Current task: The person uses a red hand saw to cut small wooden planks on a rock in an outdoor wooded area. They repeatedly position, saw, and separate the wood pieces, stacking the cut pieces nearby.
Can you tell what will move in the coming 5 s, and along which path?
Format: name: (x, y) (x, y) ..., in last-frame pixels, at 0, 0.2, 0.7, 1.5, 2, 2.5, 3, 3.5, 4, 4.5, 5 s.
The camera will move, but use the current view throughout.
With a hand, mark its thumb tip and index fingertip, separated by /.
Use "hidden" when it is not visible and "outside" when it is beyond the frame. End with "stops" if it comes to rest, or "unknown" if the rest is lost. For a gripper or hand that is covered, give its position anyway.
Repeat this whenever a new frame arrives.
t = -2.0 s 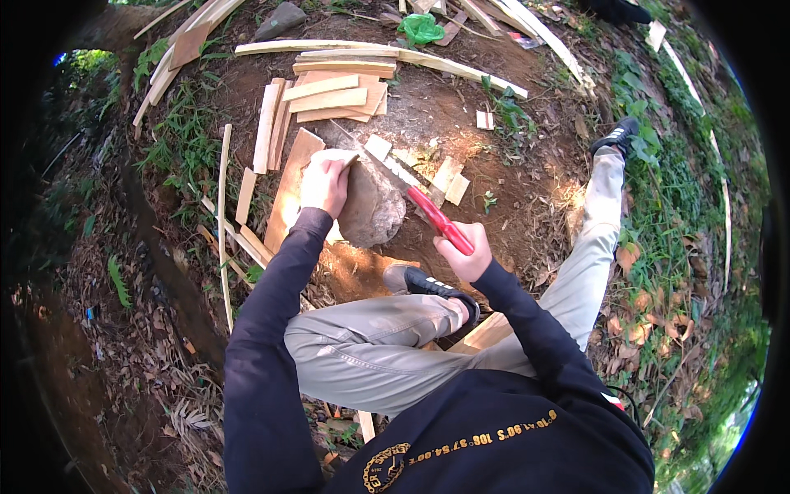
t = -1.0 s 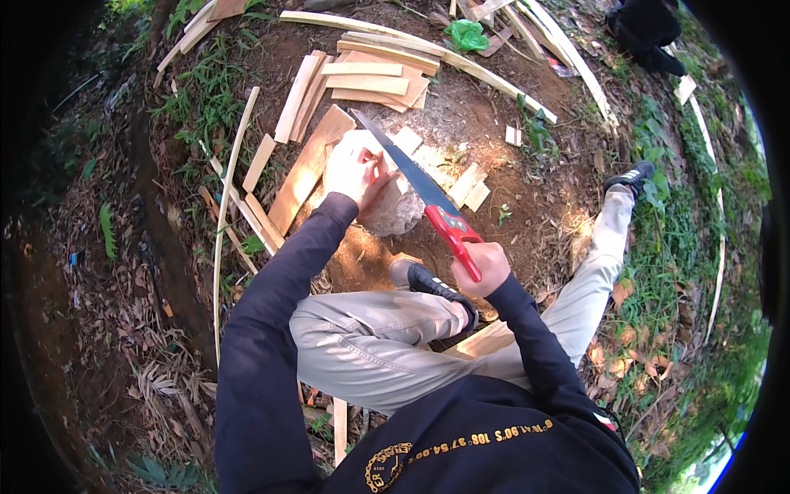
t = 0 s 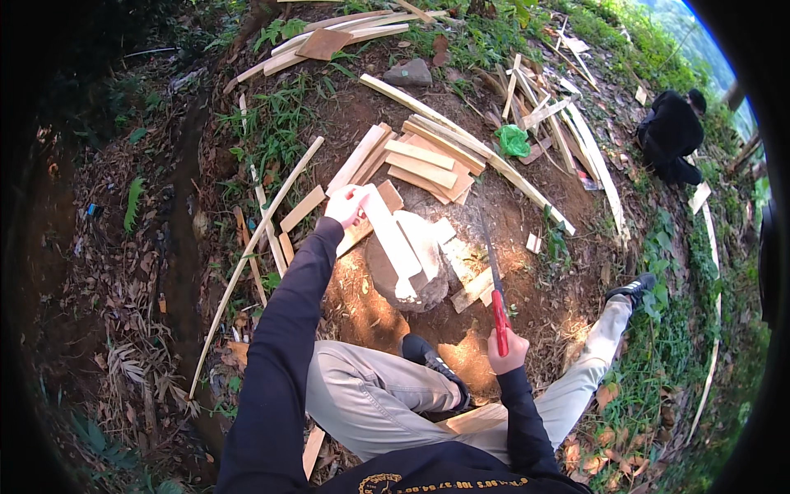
red-handled hand saw: (495, 282) (507, 281) (540, 288) (529, 230) stops
short striped wooden plank: (390, 232) (385, 172) (423, 162) (423, 162) (423, 162) (442, 145) (410, 223) (393, 223) (378, 227) (381, 253) (369, 253)
long striped wooden plank: (354, 158) (354, 158) (379, 136) (338, 151) (354, 182) (355, 188) (361, 197) (350, 181) (330, 190) (356, 227) (342, 230)
left hand: (367, 191)/(368, 196) (348, 164)/(350, 163) (381, 132)/(376, 140) (329, 140)/(347, 138) (362, 188)/(365, 183) (356, 189)/(365, 186) (367, 210)/(380, 205) (388, 216)/(379, 201) (378, 240)/(365, 199) (383, 258)/(372, 222) (369, 257)/(367, 223)
right hand: (494, 333)/(497, 339) (505, 331)/(507, 339) (529, 336)/(529, 344) (513, 263)/(522, 264) (475, 184)/(481, 185) (453, 150)/(452, 148) (411, 250)/(424, 218) (403, 249)/(410, 213) (390, 261)/(395, 227) (392, 266)/(391, 235) (392, 265)/(388, 238)

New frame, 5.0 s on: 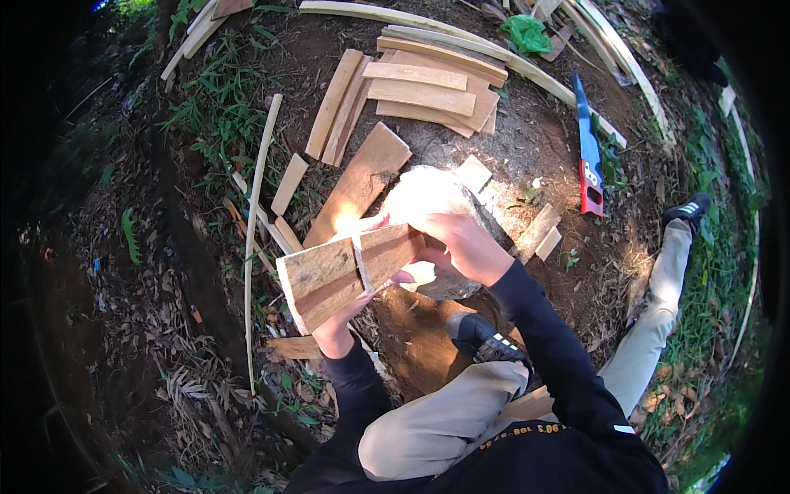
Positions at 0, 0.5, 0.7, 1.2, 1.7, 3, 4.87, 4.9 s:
short striped wooden plank: (386, 253) (364, 248) (343, 242) (395, 266) (394, 239) (403, 183) (403, 264) (413, 267)
long striped wooden plank: (326, 277) (292, 259) (246, 257) (347, 286) (353, 235) (382, 88) (361, 272) (366, 283)
left hand: (385, 294)/(368, 220) (385, 240)/(371, 231) (343, 233)/(332, 230) (406, 259)/(396, 228) (401, 239)/(397, 226) (389, 198)/(406, 222) (417, 251)/(412, 240) (423, 255)/(416, 243)
right hand: (423, 254)/(407, 220) (414, 260)/(409, 220) (422, 248)/(418, 203) (442, 235)/(432, 223) (442, 233)/(440, 218) (427, 267)/(425, 257) (446, 239)/(443, 230) (449, 240)/(445, 232)

